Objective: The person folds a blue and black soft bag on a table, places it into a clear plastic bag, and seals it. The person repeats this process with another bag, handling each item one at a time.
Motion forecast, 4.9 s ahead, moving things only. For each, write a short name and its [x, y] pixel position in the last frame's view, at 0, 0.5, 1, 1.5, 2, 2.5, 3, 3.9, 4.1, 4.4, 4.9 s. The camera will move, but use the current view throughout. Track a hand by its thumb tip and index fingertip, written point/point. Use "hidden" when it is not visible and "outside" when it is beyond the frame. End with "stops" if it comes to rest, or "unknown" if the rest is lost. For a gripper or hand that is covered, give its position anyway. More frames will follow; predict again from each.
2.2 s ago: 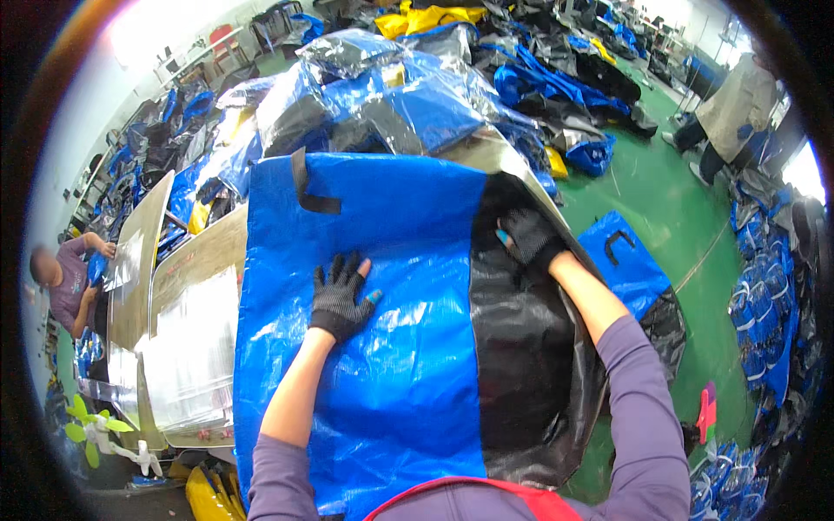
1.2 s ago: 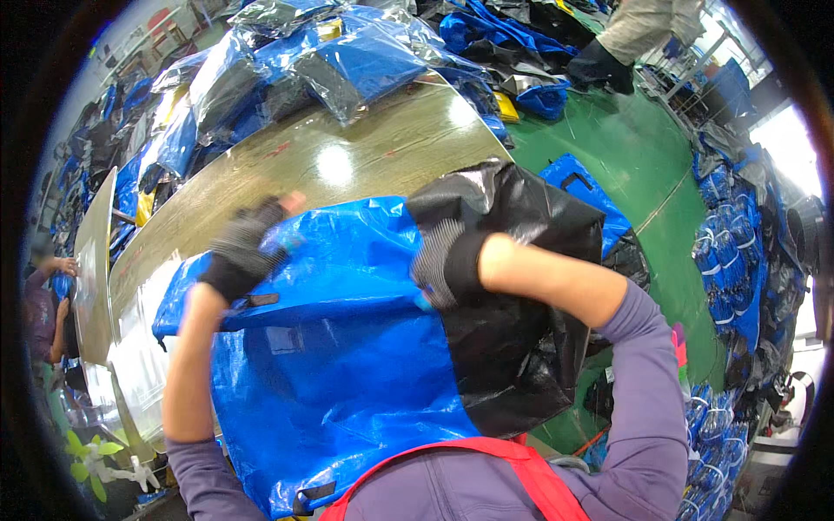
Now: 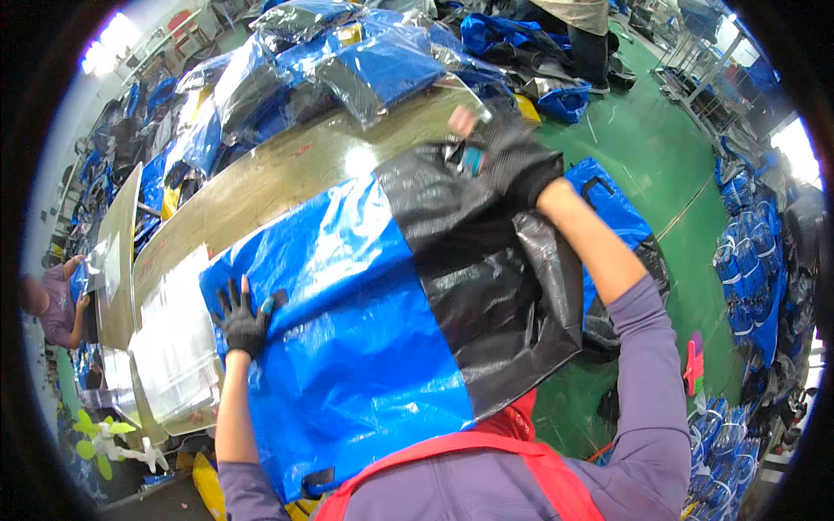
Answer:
blue and black soft bag: [391, 313] [409, 311] [384, 289] [379, 281] [398, 272] [406, 278] [406, 283] [414, 283] [417, 284] [406, 286] [439, 273]
left hand: [270, 302]/[241, 277] [478, 292]/[503, 250] [265, 379]/[280, 355] [241, 388]/[229, 388] [400, 302]/[398, 263] [423, 304]/[436, 265] [275, 309]/[269, 284] [289, 336]/[269, 304] [354, 291]/[330, 255] [487, 303]/[476, 246] [514, 293]/[497, 227]
right hand: [479, 169]/[470, 135] [554, 347]/[533, 330] [493, 244]/[511, 241] [499, 242]/[521, 241] [461, 278]/[456, 220] [497, 324]/[488, 301] [459, 223]/[475, 215] [482, 217]/[493, 211] [480, 223]/[499, 212] [533, 222]/[534, 199] [600, 260]/[591, 241]

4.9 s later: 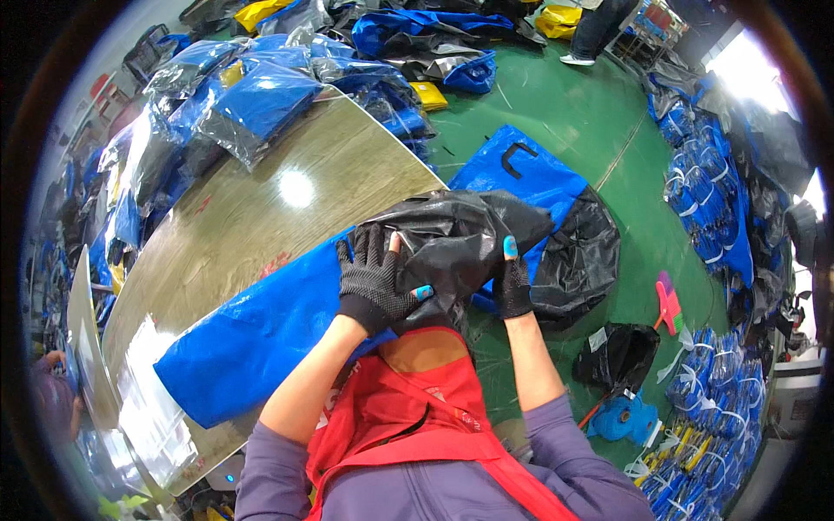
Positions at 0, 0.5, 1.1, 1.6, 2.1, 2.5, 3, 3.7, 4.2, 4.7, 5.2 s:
blue and black soft bag: [339, 293] [279, 327] [293, 330] [282, 350] [336, 302] [333, 306] [354, 249] [361, 303] [346, 300] [389, 345] [377, 348]
clear plastic bag: hidden hidden hidden hidden hidden hidden hidden [168, 358] [192, 339] [230, 311] [232, 327]
left hand: [424, 292]/[389, 231] [350, 388]/[351, 347] [234, 352]/[203, 339] [194, 397]/[205, 381] [371, 324]/[363, 264] [363, 299]/[365, 255] [277, 313]/[300, 293] [168, 358]/[167, 360] [290, 292]/[282, 279] [288, 347]/[272, 318] [275, 334]/[273, 331]
right hand: [505, 236]/[495, 217] [313, 340]/[299, 291] [296, 320]/[288, 278] [292, 360]/[274, 343] [313, 368]/[299, 347] [362, 342]/[363, 296] [400, 304]/[403, 272] [406, 310]/[402, 287] [382, 314]/[374, 296] [431, 343]/[426, 301] [418, 346]/[413, 310]

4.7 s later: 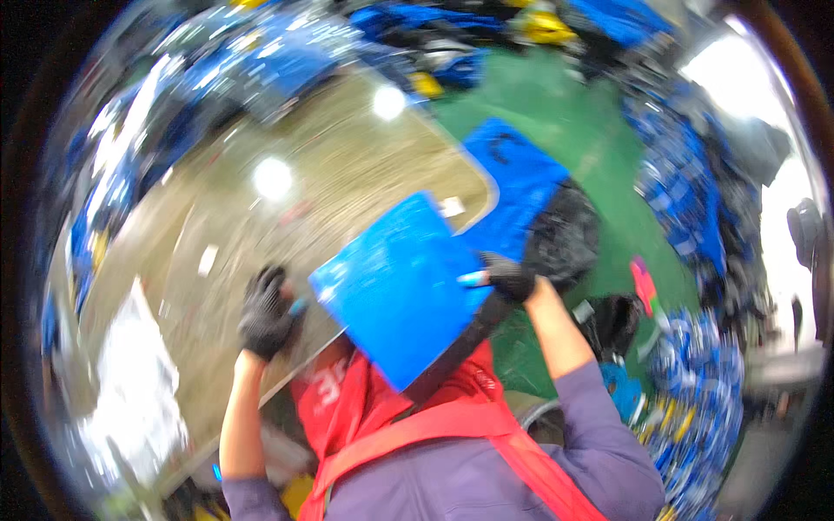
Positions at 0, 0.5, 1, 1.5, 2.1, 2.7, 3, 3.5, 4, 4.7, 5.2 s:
blue and black soft bag: [410, 293] [402, 295] [334, 369] [341, 359] [331, 370] [346, 369] [348, 369] [363, 354] [362, 330] [369, 316] [373, 315]
clear plastic bag: [235, 267] [240, 280] [252, 262] [257, 252] [279, 251] [289, 253] [310, 251] [327, 242] [311, 258] [301, 233] [310, 248]
left hand: [297, 306]/[280, 276] [289, 286]/[285, 285] [298, 338]/[288, 326] [278, 342]/[263, 325] [266, 338]/[255, 322] [262, 347]/[267, 337] [294, 351]/[288, 335] [347, 405]/[327, 389] [314, 310]/[314, 290] [319, 296]/[314, 275] [324, 297]/[316, 275]
right hand: [457, 284]/[444, 251] [451, 283]/[434, 258] [352, 274]/[353, 277] [346, 279]/[353, 277] [374, 293]/[373, 277] [385, 320]/[389, 320] [408, 326]/[401, 315] [419, 367]/[409, 329] [395, 356]/[386, 308] [416, 353]/[400, 343] [388, 345]/[366, 321]

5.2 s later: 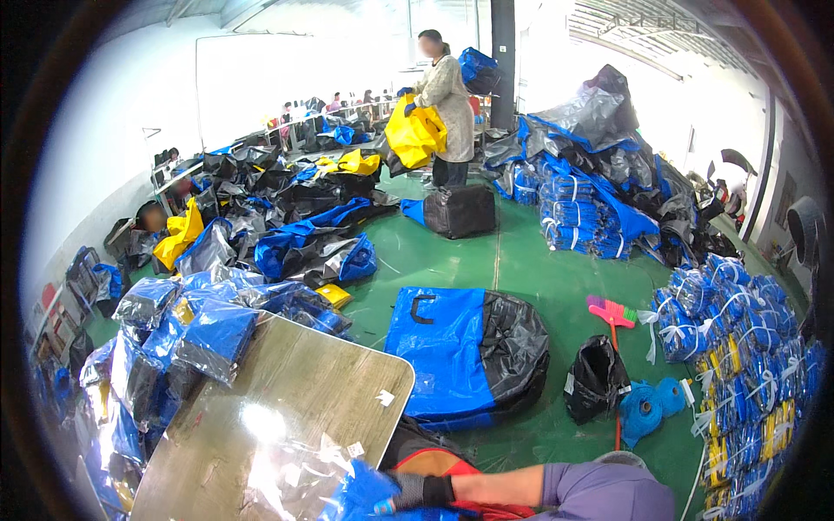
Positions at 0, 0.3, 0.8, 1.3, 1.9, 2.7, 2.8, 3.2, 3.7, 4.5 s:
blue and black soft bag: [371, 498] [376, 509] [372, 500] outside outside outside outside outside outside [363, 520]
clear plastic bag: [300, 469] [300, 471] [306, 470] [329, 511] [357, 514] [353, 519] [361, 517] outside outside outside
left hand: [325, 499]/[316, 486] [326, 505]/[316, 494] [332, 510]/[321, 501] outside outside outside outside outside outside outside
right hand: [394, 513]/[371, 504] outside/[379, 515] [390, 518]/[373, 500] outside/[414, 515] [407, 514]/[396, 503] [396, 508]/[385, 499] [398, 509]/[390, 500] [401, 518]/[391, 508] [395, 518]/[389, 510] [352, 485]/[322, 463]

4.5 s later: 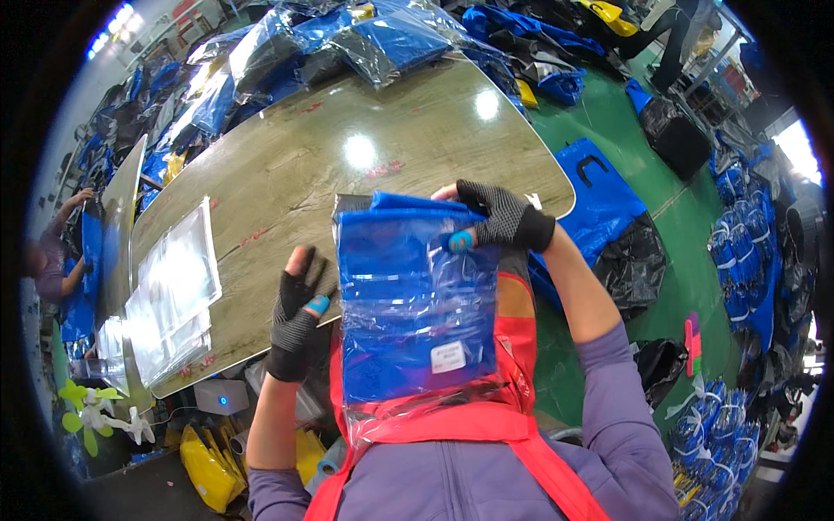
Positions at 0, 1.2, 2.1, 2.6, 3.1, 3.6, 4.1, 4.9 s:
blue and black soft bag: [417, 300] [407, 330] [404, 309] [406, 300] [376, 302] [400, 326] stops
clear plastic bag: [417, 319] [407, 340] [403, 317] [404, 303] [374, 322] [397, 336] stops
left hand: [340, 301]/[334, 254] [346, 273]/[341, 252] [323, 291]/[326, 275] [337, 269]/[333, 253] [376, 225]/[365, 195] [369, 297]/[380, 267] [393, 283]/[384, 256] [355, 252]/[361, 256]
right hand: [445, 255]/[430, 211] [405, 307]/[380, 231] [436, 265]/[436, 264] [426, 255]/[438, 258] [381, 278]/[358, 170] [386, 255]/[396, 225] [372, 268]/[382, 238] [371, 267]/[381, 260]

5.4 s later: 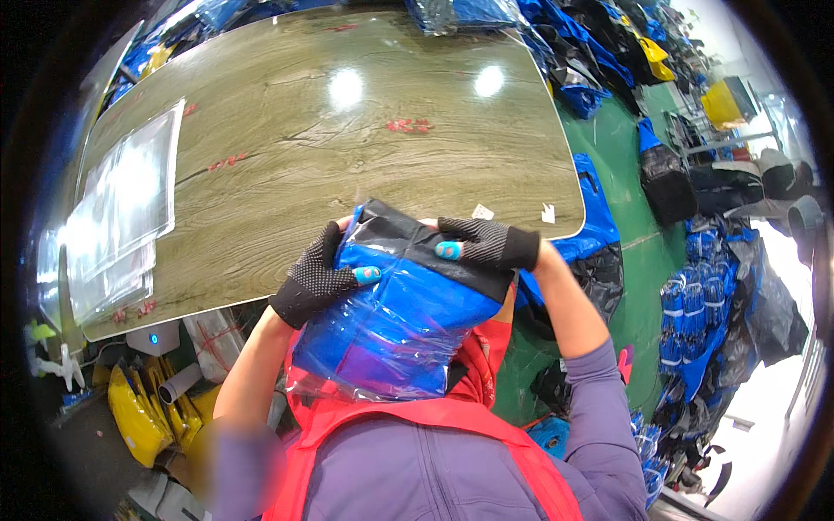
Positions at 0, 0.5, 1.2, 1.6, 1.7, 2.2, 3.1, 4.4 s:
blue and black soft bag: [397, 306] [399, 295] [415, 335] [388, 320] [384, 320] [387, 308] [399, 317] [404, 322]
clear plastic bag: [388, 319] [398, 316] [409, 357] [390, 340] [385, 338] [385, 333] [397, 328] [404, 312]
left hand: [386, 269]/[364, 212] [335, 245]/[312, 223] [382, 280]/[366, 249] [282, 265]/[299, 260] [264, 260]/[282, 255] [334, 241]/[328, 221] [357, 235]/[357, 214] [321, 213]/[338, 211]
right hand: [417, 250]/[403, 227] [442, 267]/[470, 200] [435, 312]/[433, 264] [466, 275]/[462, 269] [461, 260]/[459, 255] [434, 272]/[433, 228] [472, 254]/[456, 218] [474, 221]/[468, 223]

